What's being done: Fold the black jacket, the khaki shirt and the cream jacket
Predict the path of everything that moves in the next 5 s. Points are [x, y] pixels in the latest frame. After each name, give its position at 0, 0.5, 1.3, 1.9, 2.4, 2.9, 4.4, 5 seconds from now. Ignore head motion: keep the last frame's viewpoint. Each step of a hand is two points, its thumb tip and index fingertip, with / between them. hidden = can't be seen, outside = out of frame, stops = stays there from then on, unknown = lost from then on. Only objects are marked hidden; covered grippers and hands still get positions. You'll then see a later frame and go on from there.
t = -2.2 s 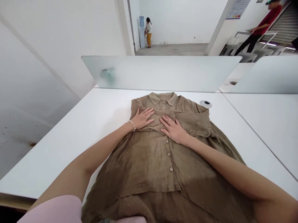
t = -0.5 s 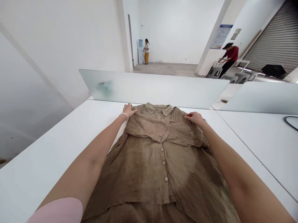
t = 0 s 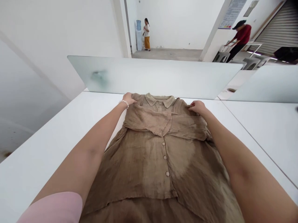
khaki button-up shirt: [161, 158] [165, 168] [172, 193] [165, 205] [167, 196] [171, 197] [161, 202] [130, 216]
left hand: [137, 103]/[134, 99] [121, 109]/[113, 105] [105, 215]/[115, 209] [92, 200]/[99, 194] outside/[98, 222] outside [189, 136]/[189, 137] [157, 154]/[160, 131]
right hand: [189, 109]/[190, 107] [226, 119]/[241, 124] [218, 214]/[216, 212] outside outside outside [220, 220]/[211, 190] outside/[118, 198]

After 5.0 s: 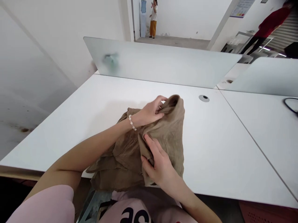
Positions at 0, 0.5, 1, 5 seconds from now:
khaki button-up shirt: [149, 146] [135, 142] [131, 143] hidden
left hand: [166, 115]/[169, 101] [125, 108]/[125, 107] [128, 107]/[125, 105] [147, 144]/[152, 140]
right hand: [144, 156]/[143, 133] [94, 209]/[88, 167] [136, 156]/[137, 142] unknown

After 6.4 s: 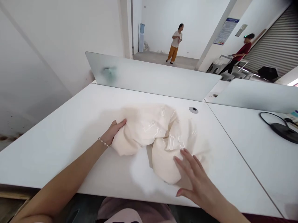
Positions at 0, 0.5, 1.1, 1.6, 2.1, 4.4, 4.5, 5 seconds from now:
cream zip jacket: [156, 136] [160, 148] [164, 154] [165, 156] [172, 153] [159, 148] [159, 154] [161, 148]
left hand: [128, 119]/[127, 121] [109, 101]/[110, 101] [126, 113]/[125, 109] [145, 115]/[146, 105] [141, 105]/[138, 107] [133, 87]/[132, 81] [138, 103]/[138, 100] [160, 107]/[160, 108]
right hand: [181, 175]/[178, 156] [238, 134]/[232, 124] [201, 124]/[201, 122] [187, 136]/[191, 143] unknown

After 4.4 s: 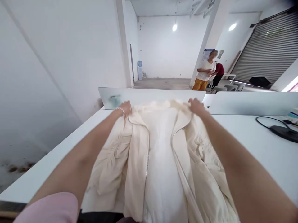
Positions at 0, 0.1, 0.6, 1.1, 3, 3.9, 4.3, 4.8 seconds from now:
cream zip jacket: [161, 161] [162, 168] [164, 163] [166, 163] [163, 161] [163, 164] [164, 168] [164, 164]
left hand: [133, 109]/[132, 105] [138, 121]/[138, 118] [158, 123]/[158, 124] [170, 129]/[168, 121] [170, 124]/[168, 121] [169, 128]/[171, 126] stops
right hand: [186, 106]/[187, 104] [183, 122]/[185, 119] [181, 131]/[180, 128] [182, 131]/[181, 128] [191, 206]/[194, 203] [188, 202]/[186, 203] [208, 157]/[211, 148] [201, 162]/[199, 159]

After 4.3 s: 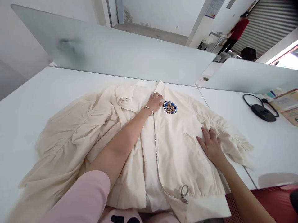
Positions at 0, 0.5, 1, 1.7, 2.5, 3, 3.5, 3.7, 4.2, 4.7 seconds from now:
cream zip jacket: [151, 146] [152, 144] [152, 144] [155, 144] [156, 142] [159, 146] [155, 148] [155, 149] [154, 147] [154, 150]
left hand: [162, 102]/[163, 100] [162, 102]/[162, 98] [161, 102]/[162, 98] [138, 93]/[140, 91] [125, 92]/[126, 93] [133, 75]/[134, 74] [148, 93]/[150, 94] [149, 95]/[150, 93] [147, 98]/[150, 91] [152, 100]/[153, 95]
right hand: [199, 137]/[203, 127] [195, 147]/[193, 142] [172, 211]/[177, 211] [140, 194]/[137, 200] [141, 183]/[137, 172] [149, 211]/[142, 217] [155, 213]/[142, 216] [159, 212]/[147, 219] [157, 219]/outside outside

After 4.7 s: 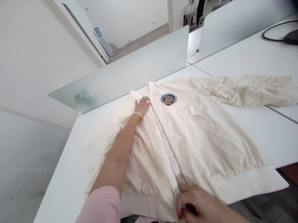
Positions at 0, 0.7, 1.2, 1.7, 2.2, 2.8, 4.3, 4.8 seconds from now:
left hand: [149, 102]/[149, 98] [159, 114]/[157, 107] unknown
right hand: [190, 216]/[179, 222] [217, 154]/[210, 150] [272, 104]/[259, 103] [278, 74]/[269, 86] [180, 71]/[180, 61] [160, 92]/[160, 89] [163, 96]/[163, 95] [163, 97]/[163, 95]

